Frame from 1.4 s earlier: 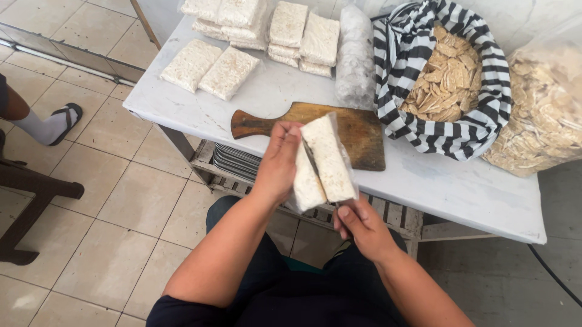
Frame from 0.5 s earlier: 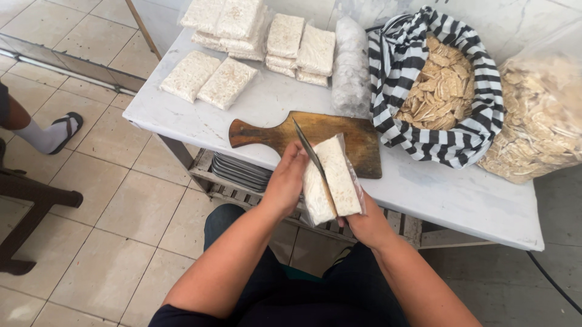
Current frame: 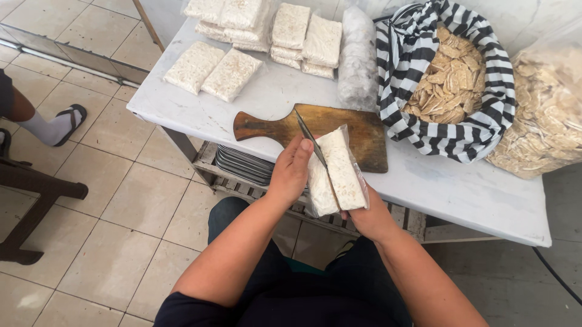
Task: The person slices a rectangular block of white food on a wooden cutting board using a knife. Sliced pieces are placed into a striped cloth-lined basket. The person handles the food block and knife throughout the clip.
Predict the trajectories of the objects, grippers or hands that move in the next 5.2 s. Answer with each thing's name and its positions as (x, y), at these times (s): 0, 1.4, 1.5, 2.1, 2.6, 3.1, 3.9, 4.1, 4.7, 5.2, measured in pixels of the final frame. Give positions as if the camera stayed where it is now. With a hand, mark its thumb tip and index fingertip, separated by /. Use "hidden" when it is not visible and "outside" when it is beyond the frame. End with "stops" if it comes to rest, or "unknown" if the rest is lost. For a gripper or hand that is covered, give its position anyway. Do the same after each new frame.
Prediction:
knife with brown handle: (326, 169) (338, 174) (341, 182) (367, 147) (371, 150) (377, 147) (374, 146) (375, 146) (398, 174) (425, 172)
white tempeh half block: (321, 188) (317, 178) (311, 168) (325, 186) (329, 172) (322, 174) (325, 174) (322, 182) (305, 138) (333, 116)
white tempeh half block: (343, 170) (347, 162) (336, 150) (350, 185) (352, 194) (353, 195) (352, 192) (351, 195) (367, 214) (382, 203)
clear plastic wrapper: (356, 173) (354, 158) (343, 150) (338, 198) (347, 199) (343, 196) (343, 193) (339, 192) (341, 184) (366, 166)
left hand: (308, 142)/(321, 140) (305, 134)/(316, 138) (292, 133)/(304, 134) (344, 172)/(332, 145) (341, 170)/(334, 143) (337, 176)/(339, 154) (336, 192)/(332, 154) (326, 176)/(333, 156) (292, 119)/(297, 107) (344, 117)/(339, 94)
right hand: (341, 190)/(334, 182) (345, 186)/(338, 190) (352, 202)/(339, 193) (351, 178)/(351, 164) (358, 176)/(353, 170) (360, 177)/(357, 173) (362, 168)/(355, 170) (362, 171)/(355, 171) (384, 195)/(376, 192) (404, 193)/(398, 190)

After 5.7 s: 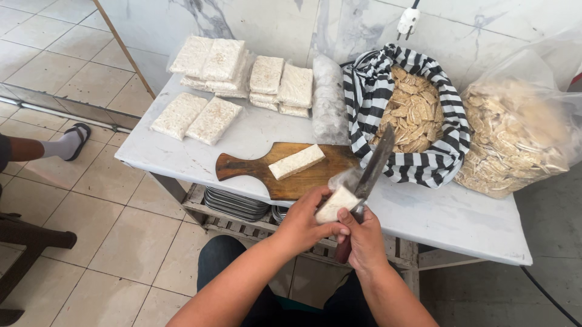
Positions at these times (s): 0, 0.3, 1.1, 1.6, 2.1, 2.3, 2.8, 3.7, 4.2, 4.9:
knife with brown handle: (366, 189) (379, 177) (372, 176) (364, 177) (366, 169) (370, 165) (352, 159) (347, 172) (353, 173) (358, 159)
white tempeh half block: (336, 206) (328, 222) (319, 222) (320, 225) (320, 215) (320, 210) (310, 209) (302, 201) (305, 197) (307, 183)
clear plastic wrapper: (346, 182) (343, 209) (339, 216) (338, 218) (338, 217) (337, 210) (324, 211) (318, 218) (315, 213) (286, 214)
left hand: (348, 229)/(332, 189) (331, 243)/(332, 214) (321, 240)/(323, 208) (322, 244)/(330, 214) (323, 233)/(323, 204) (323, 227)/(321, 199) (322, 223)/(316, 191) (315, 210)/(308, 182) (308, 213)/(300, 174) (275, 200)/(262, 185)
right hand: (345, 209)/(343, 207) (357, 203)/(356, 184) (344, 209)/(347, 188) (340, 213)/(343, 183) (335, 199)/(344, 173) (335, 196)/(345, 171) (318, 193)/(330, 167) (319, 207)/(329, 180) (325, 203)/(334, 178) (331, 177)/(337, 163)

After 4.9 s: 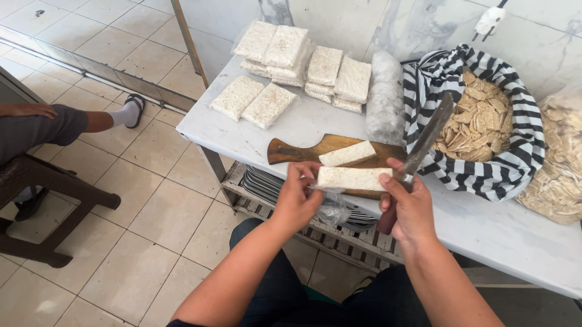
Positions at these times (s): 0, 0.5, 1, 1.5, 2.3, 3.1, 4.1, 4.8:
knife with brown handle: (415, 162) (446, 172) (429, 165) (416, 170) (414, 206) (397, 201) (426, 214) (422, 191)
white tempeh half block: (347, 154) (347, 154) (347, 154) (347, 154) (358, 154) (361, 158) (370, 157) (370, 157)
white tempeh half block: (355, 179) (382, 188) (369, 182) (362, 171) stops
clear plastic wrapper: (331, 207) (300, 138) (304, 112) (298, 122) (298, 122) (298, 122) (316, 116) (353, 123)
left hand: (321, 192)/(310, 175) (286, 129)/(295, 119) (322, 132)/(324, 111) (346, 187)/(340, 156) (358, 185)/(358, 141) (363, 186)/(358, 153) (317, 121)/(323, 113) (344, 132)/(350, 110)
right hand: (382, 177)/(389, 163) (410, 185)/(418, 172) (391, 181)/(398, 170) (388, 191)/(403, 170) (410, 228)/(411, 219) (394, 223)/(393, 216) (420, 248)/(422, 226) (427, 226)/(429, 204)

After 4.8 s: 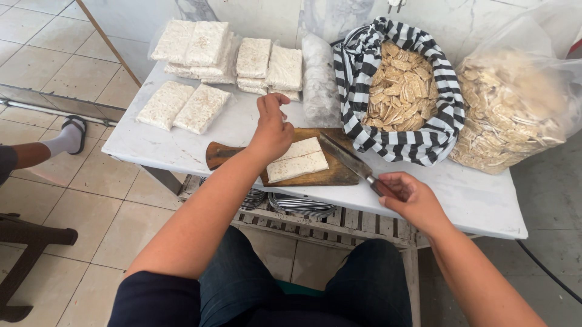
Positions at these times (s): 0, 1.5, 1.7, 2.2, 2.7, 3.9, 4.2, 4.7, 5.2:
knife with brown handle: (360, 170) (319, 143) stops
clear plastic wrapper: (289, 114) (317, 117) (318, 108) (311, 101) (310, 99) hidden hidden hidden hidden
clear bag of crumpled plastic: (319, 82) (316, 78) (314, 75) (310, 68) (310, 67) (310, 66) (312, 69) (311, 64) (316, 81)
left hand: (285, 124)/(286, 101) (310, 107)/(309, 105) (309, 108)/(310, 105) (310, 105)/(312, 103) (311, 105)/(313, 102) (304, 104)/(303, 101) (305, 104)/(303, 100) (304, 104)/(304, 100) (325, 109)/(310, 103)
right hand: (381, 201)/(380, 179) (325, 125)/(323, 114) (328, 112)/(333, 106) (321, 105)/(325, 80) (322, 98)/(324, 80) (312, 92)/(321, 77) (319, 100)/(322, 81) (313, 89)/(322, 77) (353, 170)/(353, 161)

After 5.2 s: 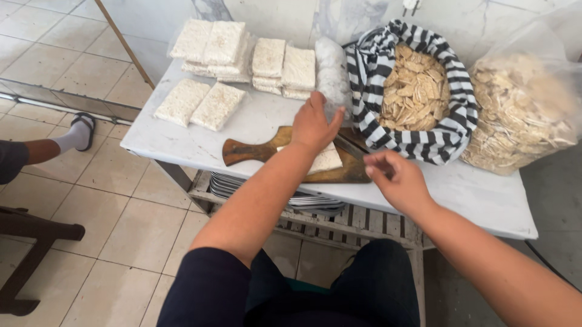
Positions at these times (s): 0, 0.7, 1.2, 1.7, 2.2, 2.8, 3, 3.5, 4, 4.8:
knife with brown handle: (360, 153) (385, 173) (383, 196) (364, 196) (356, 191) (358, 181) (359, 182) (363, 174) (348, 171) (348, 172)
white tempeh half block: (320, 148) (320, 148) (320, 148) (320, 148) (320, 148) (320, 148) (311, 148) (316, 143) (306, 143) (309, 145)
white tempeh half block: (324, 162) (324, 162) (324, 162) (324, 162) (324, 162) (324, 162) (318, 164) (317, 160) (308, 161) (310, 161)
left hand: (340, 110)/(325, 104) (327, 106)/(310, 108) (307, 191)/(298, 139) (296, 190)/(282, 136) (295, 192)/(282, 146) (297, 188)/(285, 146) (318, 185)/(303, 141) (312, 174)/(309, 138) (311, 178)/(300, 140) (311, 175)/(301, 143)
right hand: (368, 171)/(367, 162) (387, 189)/(384, 169) (385, 201)/(376, 189) (374, 201)/(366, 190) (369, 198)/(362, 188) (371, 201)/(366, 187) (372, 203)/(367, 188) (365, 209)/(360, 188) (356, 211)/(352, 190) (355, 204)/(351, 190)

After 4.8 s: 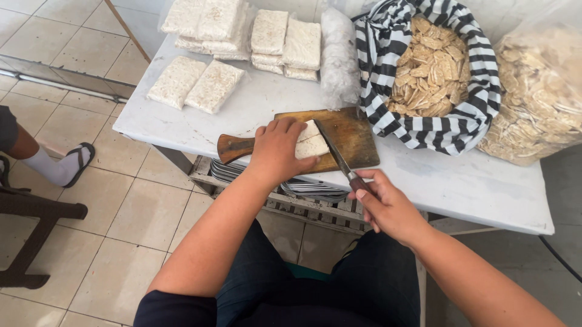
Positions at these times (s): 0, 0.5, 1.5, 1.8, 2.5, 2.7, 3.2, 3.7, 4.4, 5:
knife with brown handle: (346, 169) (343, 168) (338, 170) (342, 175) (339, 169) (330, 158) (342, 173) (341, 169) (338, 171) (345, 182)
white tempeh half block: (306, 131) (288, 133) (284, 134) stops
left hand: (313, 161)/(302, 126) (317, 149)/(313, 128) (316, 149)/(310, 132) stops
right hand: (359, 192)/(355, 176) (356, 196)/(355, 181) (350, 194)/(351, 182) (356, 206)/(357, 193) (352, 199)/(352, 185) (341, 183)/(342, 173) (357, 205)/(355, 190) (354, 197)/(351, 184) (351, 200)/(350, 186) (360, 210)/(357, 196)

